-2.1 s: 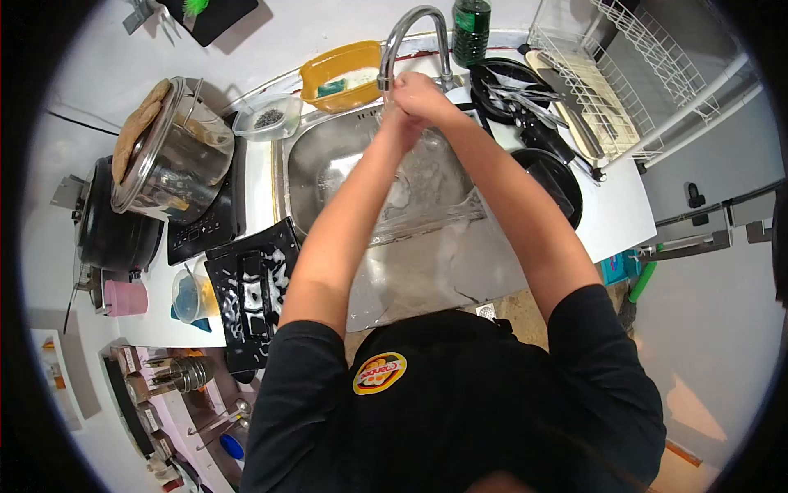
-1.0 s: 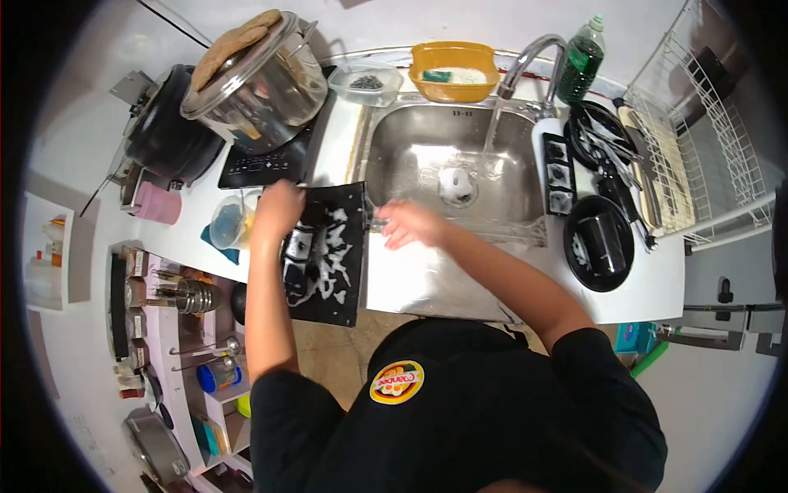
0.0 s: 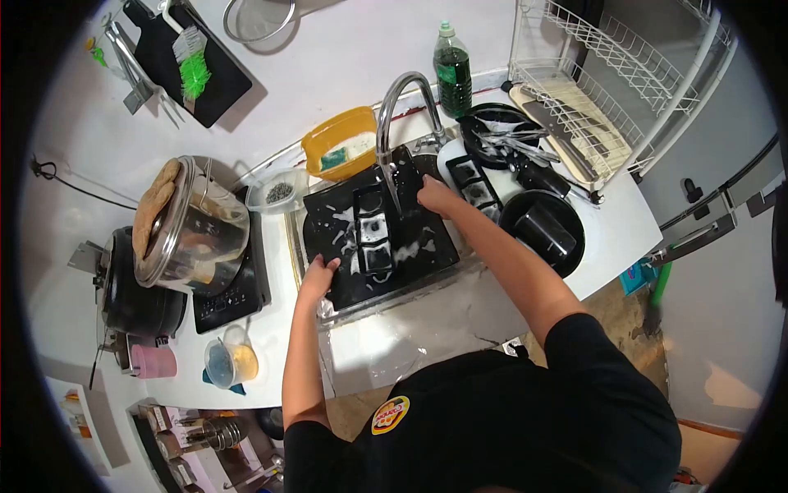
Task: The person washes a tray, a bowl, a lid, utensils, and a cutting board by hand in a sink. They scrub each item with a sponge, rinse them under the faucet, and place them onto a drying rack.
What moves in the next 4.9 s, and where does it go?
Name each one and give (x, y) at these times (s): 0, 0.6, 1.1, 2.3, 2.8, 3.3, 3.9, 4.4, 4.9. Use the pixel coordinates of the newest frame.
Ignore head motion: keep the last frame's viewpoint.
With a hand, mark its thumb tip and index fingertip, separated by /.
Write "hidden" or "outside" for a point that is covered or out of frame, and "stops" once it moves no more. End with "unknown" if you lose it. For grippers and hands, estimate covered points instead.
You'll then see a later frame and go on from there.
black divided sauce tray: (373, 232) (394, 246) hidden (398, 231) (405, 230) (404, 225) (399, 224) (396, 217) (384, 210)
yellow and green sponge: (334, 158) (334, 158) (334, 158) (334, 158) (334, 158) (334, 158) (334, 158) (334, 158) (350, 162)
left hand: (336, 261)/(327, 260) (370, 268)/(366, 270) (412, 235)/(395, 215) (404, 191)/(402, 191) (410, 190)/(411, 192) (406, 186)/(411, 187) (404, 196)/(408, 196) (399, 181)/(393, 183) (341, 150)/(331, 147)
right hand: (423, 190)/(423, 183) (428, 219)/(439, 210) (389, 207)/(393, 210) (398, 189)/(377, 201) (405, 197)/(391, 209) (406, 195)/(393, 205) (405, 187)/(390, 196) (414, 173)/(413, 185) (383, 226)/(385, 185)

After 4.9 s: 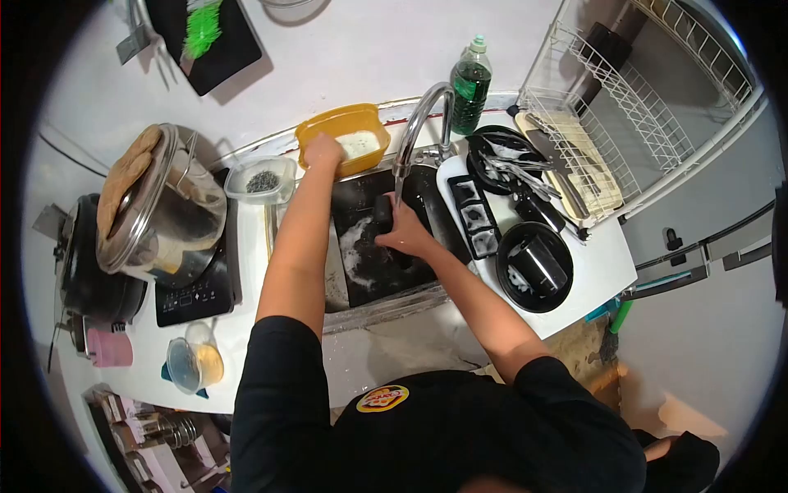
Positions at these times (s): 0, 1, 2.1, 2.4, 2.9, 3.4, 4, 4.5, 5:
black divided sauce tray: (385, 222) (408, 219) (390, 239) (384, 218) (395, 203) (395, 238) (387, 214) (406, 234) (402, 230)
yellow and green sponge: (351, 163) (403, 184) (371, 229) (363, 208) (351, 178) (341, 150) stops
left hand: (337, 146)/(326, 140) (396, 192)/(394, 181) (383, 247)/(378, 235) (384, 244)/(367, 229) (346, 163)/(349, 170) (423, 206)/(422, 208) (377, 194)/(387, 198) (416, 193)/(409, 199) (409, 204)/(408, 202)
right hand: (377, 237)/(385, 194) (399, 218)/(396, 209) (373, 180)/(373, 184) (402, 167)/(400, 172) (426, 203)/(417, 196) (404, 252)/(388, 230) (383, 193)/(383, 173) (431, 198)/(391, 211) (409, 195)/(382, 202)

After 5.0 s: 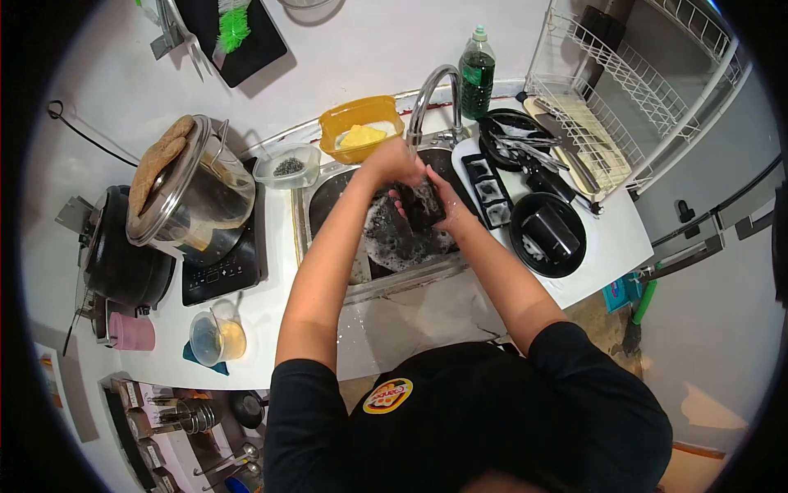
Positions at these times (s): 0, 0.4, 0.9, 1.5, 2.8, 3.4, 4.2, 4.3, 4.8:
black divided sauce tray: (420, 203) (423, 203) (418, 207) (584, 67) (646, 82) stops
black square plate: (404, 227) (404, 227) (404, 227) (404, 227) (407, 222) (414, 226) (388, 217) (391, 213) (412, 210)
left hand: (424, 175)/(423, 175) (428, 167)/(428, 164) (437, 156)/(427, 163) (428, 192)/(435, 190) (417, 215)/(410, 213) (425, 169)/(437, 168) (397, 197)/(389, 194) (405, 200)/(398, 193) (429, 202)/(409, 179)
right hand: (425, 169)/(400, 177) (428, 173)/(401, 182) (411, 184)/(400, 191) (571, 85)/(556, 55) (411, 215)/(414, 219) (443, 227)/(451, 226) (406, 164)/(389, 164) (403, 154)/(388, 161) (455, 172)/(437, 180)

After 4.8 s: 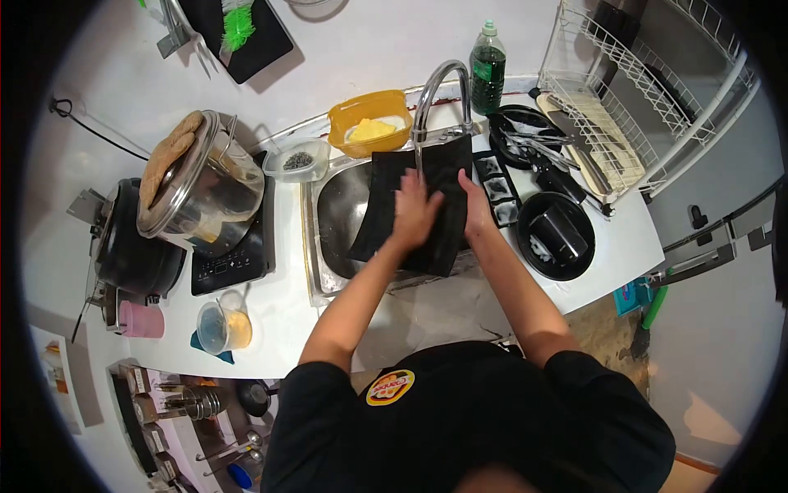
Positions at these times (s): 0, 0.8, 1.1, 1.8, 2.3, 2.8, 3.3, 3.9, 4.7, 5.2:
black square plate: (416, 207) (405, 224) (406, 211) (393, 212) (407, 206) (423, 210) (393, 208) (400, 232) (435, 239) (434, 232)
left hand: (436, 199)/(416, 175) (420, 172)/(409, 174) (438, 173)/(428, 174) (379, 202)/(375, 199) (374, 171)/(342, 157) (380, 156)/(352, 156) (375, 165)/(364, 170) (403, 197)/(383, 178) (416, 175)/(400, 178) (411, 171)/(407, 186)
right hand: (462, 169)/(444, 176) (439, 186)/(434, 179) (413, 195)/(418, 179) (400, 146)/(428, 149) (454, 164)/(442, 172) (473, 172)/(459, 178) (410, 155)/(417, 161) (439, 200)/(425, 202) (488, 199)/(463, 203) (491, 199)/(466, 203)

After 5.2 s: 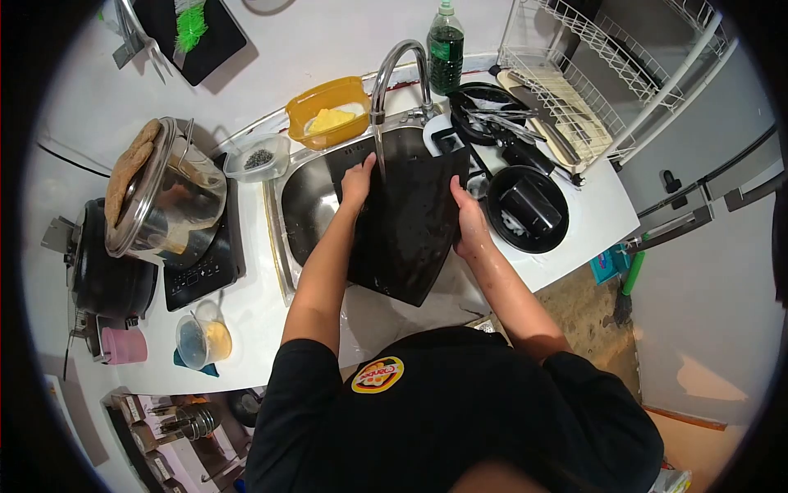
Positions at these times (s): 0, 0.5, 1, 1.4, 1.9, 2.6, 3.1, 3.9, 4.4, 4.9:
black square plate: (401, 216) (402, 175) (404, 191) (408, 202) (587, 80) (558, 79) (550, 74) stops
black square plate: (383, 226) (383, 226) (383, 226) (383, 226) (383, 226) (383, 226) (398, 182) (369, 192) (401, 176) (380, 188)
left hand: (373, 158)/(370, 173) (450, 207)/(433, 178) (380, 172)/(351, 163) (420, 167)/(402, 144) (404, 190)/(402, 187) (405, 196)/(410, 191) (359, 208)/(351, 198) (332, 211)/(326, 216) (403, 200)/(394, 177) (422, 146)/(416, 141)
right hand: (457, 176)/(431, 182) (459, 148)/(439, 149) (455, 156)/(434, 157) (454, 157)/(438, 157) (629, 83)/(620, 35) (531, 59)/(528, 47) (511, 58)/(521, 55) (345, 133)/(347, 149) (407, 142)/(387, 148) (445, 144)/(408, 144)

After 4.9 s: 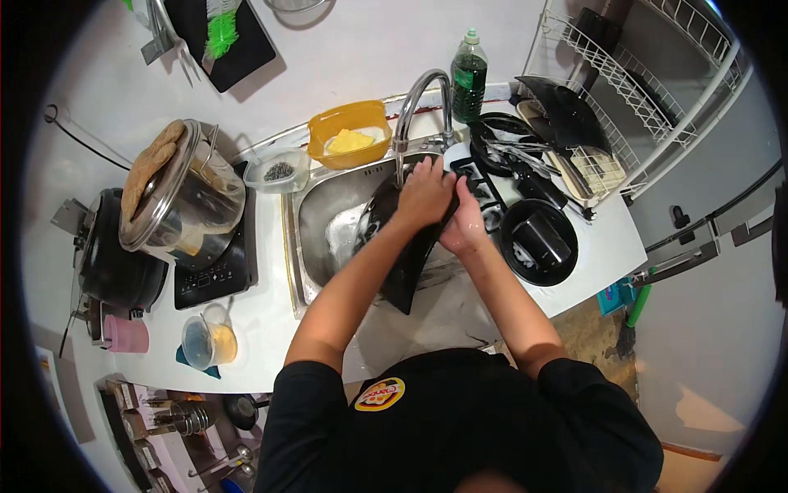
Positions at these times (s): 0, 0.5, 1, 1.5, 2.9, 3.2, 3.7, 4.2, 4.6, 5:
black square plate: (412, 237) (407, 174) (364, 205) (392, 226) (388, 226) (403, 221) (412, 228) (356, 220) (333, 247) (399, 296)
left hand: (441, 175)/(435, 169) (349, 152)/(357, 156) (342, 225)/(332, 222) (383, 182)/(357, 170) (395, 256)/(393, 223) (414, 173)/(410, 164) (382, 173)/(382, 176) (304, 203)/(313, 199) (271, 236)/(279, 229) (301, 288)/(316, 267)
right hand: (464, 175)/(428, 173) (482, 130)/(458, 133) (397, 166)/(376, 182) (430, 197)/(407, 206) (407, 176)/(395, 189) (434, 172)/(417, 180) (454, 180)/(438, 182) (415, 193)/(405, 200) (405, 205)/(402, 198) (538, 204)/(521, 195)

